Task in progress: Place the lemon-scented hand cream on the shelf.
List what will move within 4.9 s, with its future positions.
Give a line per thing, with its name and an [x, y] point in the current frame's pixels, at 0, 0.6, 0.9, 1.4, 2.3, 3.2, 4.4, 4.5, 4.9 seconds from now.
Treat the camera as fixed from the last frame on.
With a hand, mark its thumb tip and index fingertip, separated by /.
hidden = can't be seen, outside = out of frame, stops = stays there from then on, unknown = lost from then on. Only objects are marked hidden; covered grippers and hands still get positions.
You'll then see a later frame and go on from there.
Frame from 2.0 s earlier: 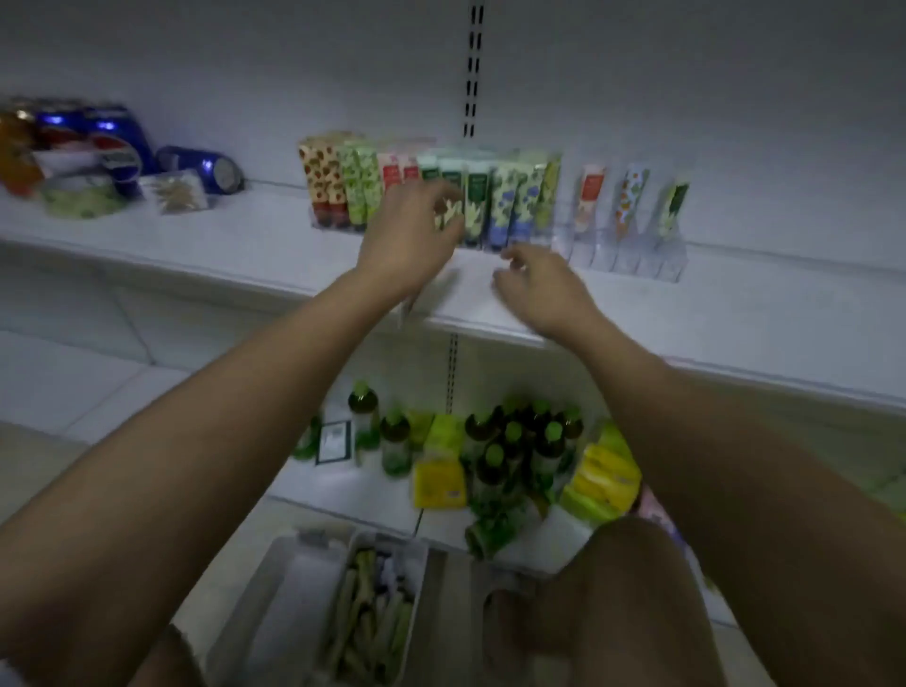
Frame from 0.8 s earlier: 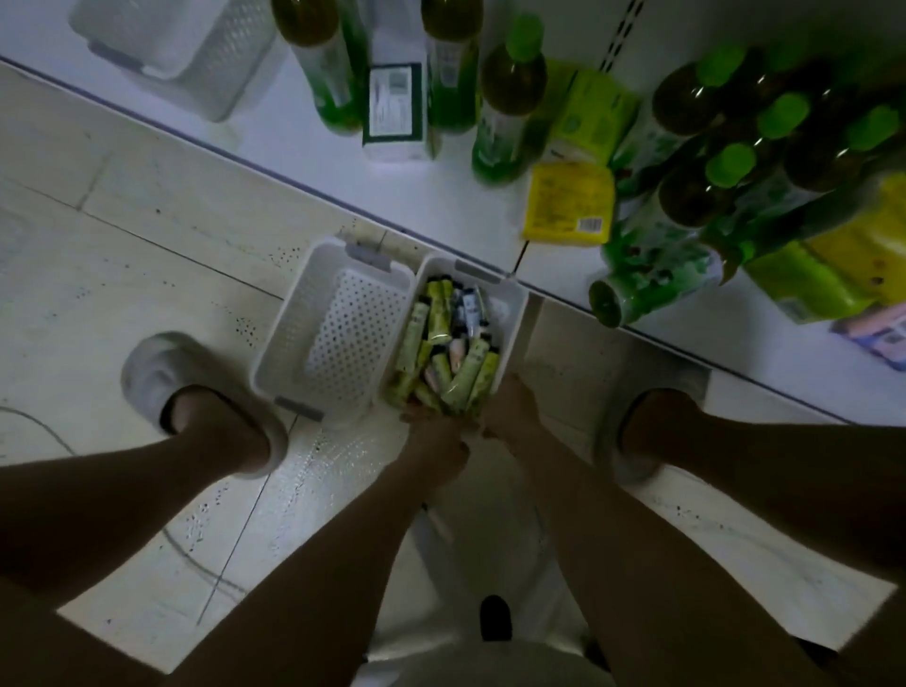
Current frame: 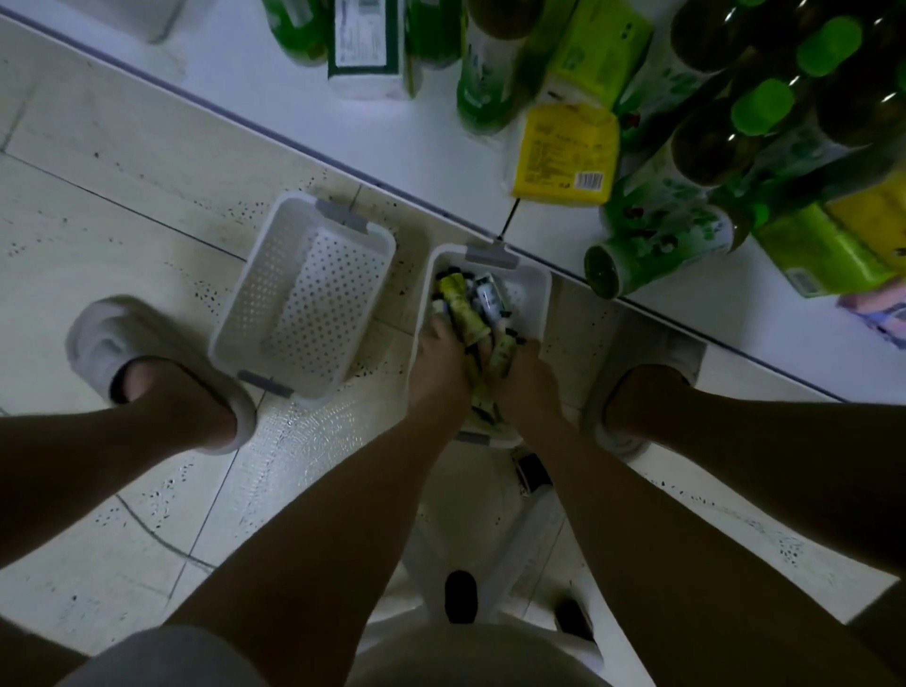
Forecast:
blue floral hand cream tube: hidden [418, 294] [466, 110] hidden hidden hidden hidden hidden hidden
yellow lemon hand cream tube: hidden [512, 344] [606, 261] hidden hidden hidden hidden hidden hidden
left hand: [461, 355]/[441, 323] [402, 281]/[409, 305] [482, 4]/[467, 72] unknown
right hand: [487, 349]/[512, 352] [506, 333]/[490, 357] [679, 263]/[670, 289] unknown

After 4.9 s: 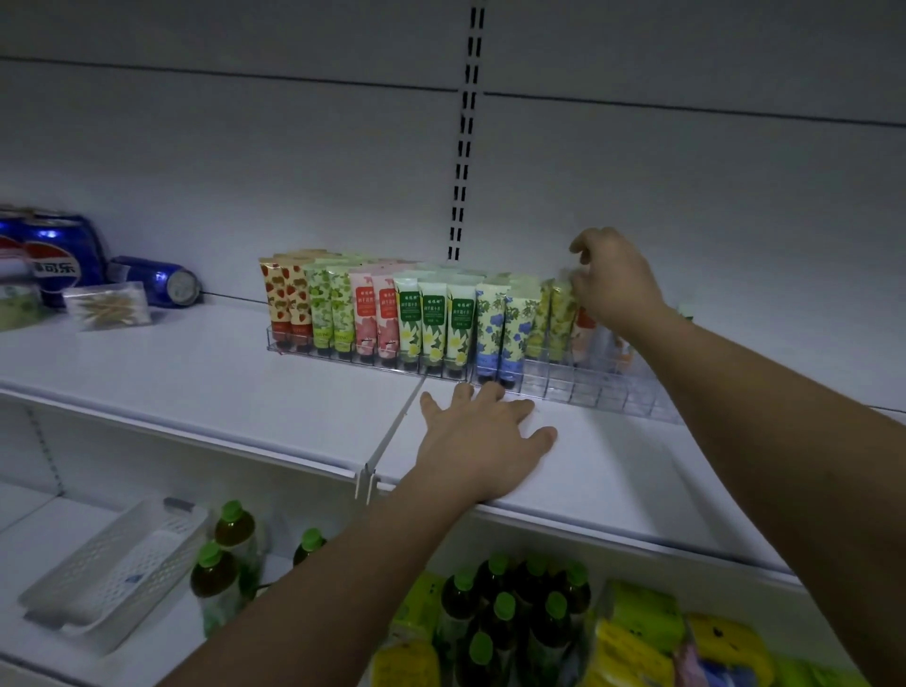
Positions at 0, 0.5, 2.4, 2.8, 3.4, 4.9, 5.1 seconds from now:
yellow lemon hand cream tube: hidden hidden hidden outside outside [562, 285] [555, 288]
yellow lemon hand cream tube: hidden hidden hidden outside outside [608, 270] [609, 283]
left hand: [553, 423]/[531, 397] [476, 402]/[482, 386] outside outside outside [569, 247]/[571, 236] [569, 252]/[573, 250]
right hand: [578, 266]/[575, 248] [524, 239]/[525, 263] outside outside outside [633, 227]/[630, 218] [638, 244]/[634, 241]

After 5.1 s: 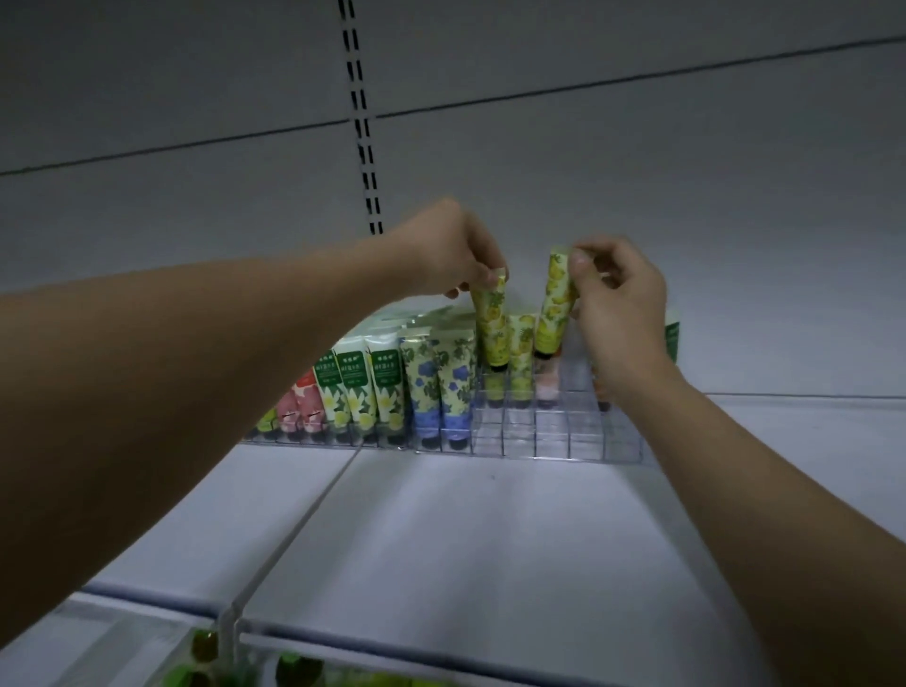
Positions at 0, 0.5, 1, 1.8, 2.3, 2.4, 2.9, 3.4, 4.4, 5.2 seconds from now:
yellow lemon hand cream tube: [491, 320] [487, 337] [492, 365] stops
yellow lemon hand cream tube: [553, 303] [548, 310] [539, 315] [519, 367] stops
left hand: [497, 275]/[505, 272] [495, 283]/[502, 276] [499, 324]/[500, 312] [477, 277]/[462, 260] [402, 327]/[397, 313] [376, 360]/[373, 347] outside outside outside outside
right hand: [578, 250]/[569, 248] [567, 257]/[558, 253] [558, 263]/[547, 257] [528, 317]/[517, 307] [532, 314]/[531, 347] [505, 343]/[515, 372] outside outside outside outside

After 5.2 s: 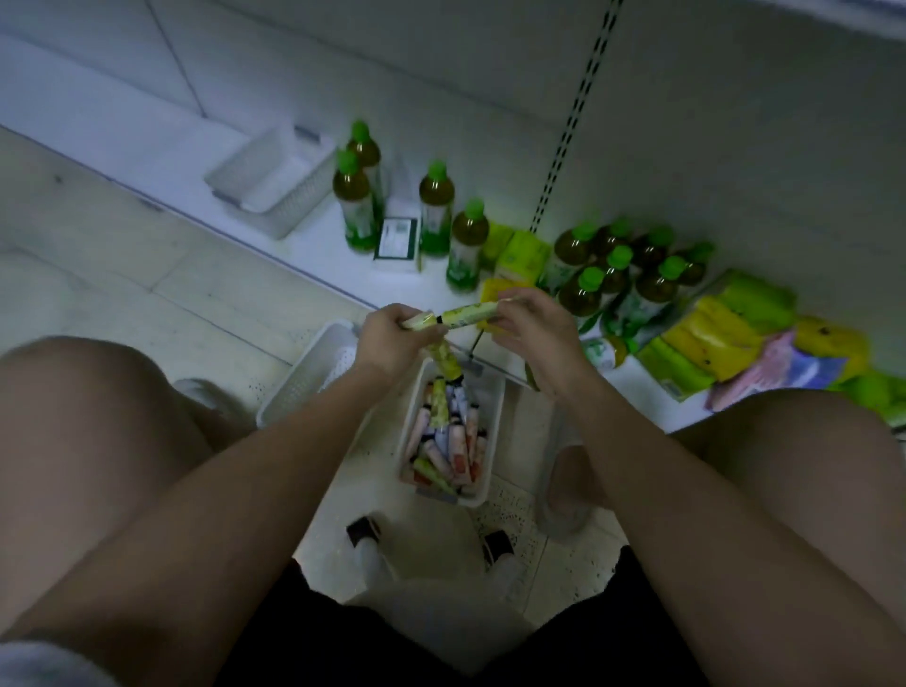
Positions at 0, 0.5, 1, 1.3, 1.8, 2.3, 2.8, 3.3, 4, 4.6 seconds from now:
yellow lemon hand cream tube: [443, 354] [468, 142] outside outside outside outside outside stops
yellow lemon hand cream tube: [469, 314] [582, 160] outside outside outside outside outside outside outside outside
left hand: [446, 326]/[427, 325] [483, 78]/[474, 74] outside unknown
right hand: [499, 301]/[493, 299] [628, 103]/[601, 70] outside unknown

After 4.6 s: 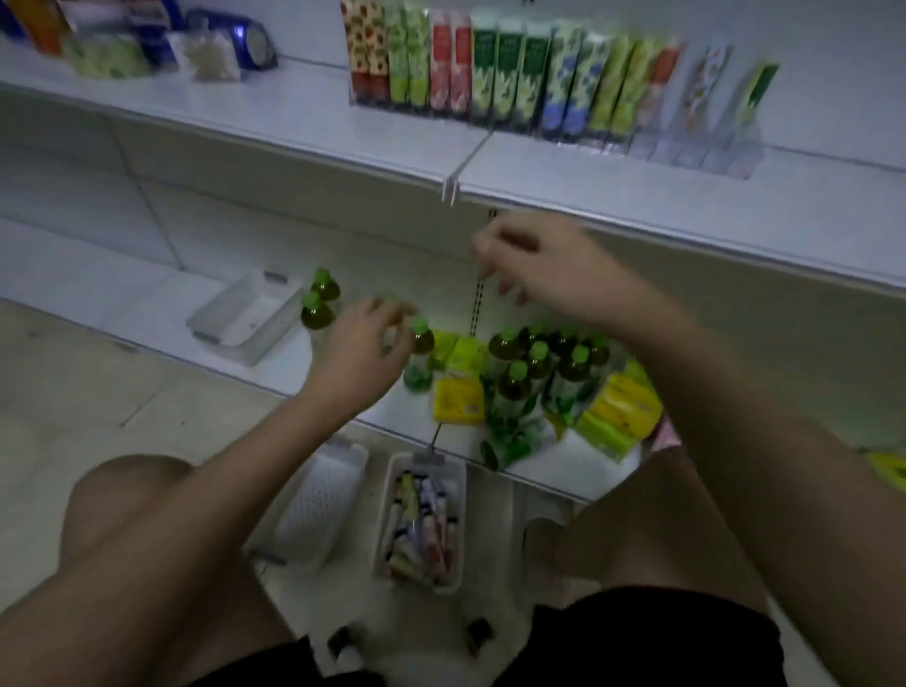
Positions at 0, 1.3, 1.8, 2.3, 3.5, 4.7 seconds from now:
yellow lemon hand cream tube: hidden hidden [391, 532] [390, 452] [641, 27] [617, 73]
yellow lemon hand cream tube: hidden [405, 492] [416, 492] [453, 434] [733, 56] [679, 32]
left hand: [408, 331]/[410, 311] [405, 549]/[407, 561] [398, 534]/[395, 548] [396, 443]/[392, 445] outside [640, 25]/[641, 17]
right hand: [483, 239]/[477, 258] [412, 515]/[416, 518] [427, 488]/[431, 494] [462, 412]/[463, 422] outside outside

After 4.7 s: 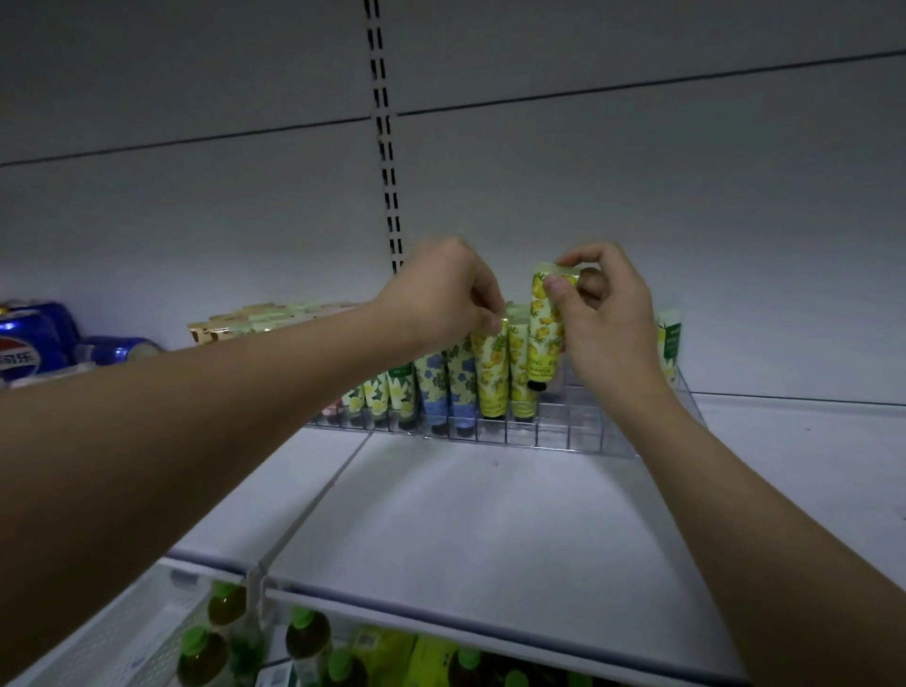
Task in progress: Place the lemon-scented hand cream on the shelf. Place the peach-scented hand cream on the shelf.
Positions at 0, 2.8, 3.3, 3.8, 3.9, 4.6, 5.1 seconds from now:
yellow lemon hand cream tube: [491, 368] hidden hidden hidden hidden [479, 392] [479, 392]
yellow lemon hand cream tube: [545, 327] hidden hidden hidden hidden [512, 400] [512, 400]
pink peach hand cream tube: hidden hidden hidden outside outside outside [243, 615]
left hand: [501, 322]/[502, 312] outside unknown
right hand: [548, 272]/[556, 265] outside outside outside outside outside [532, 602]/[566, 619]

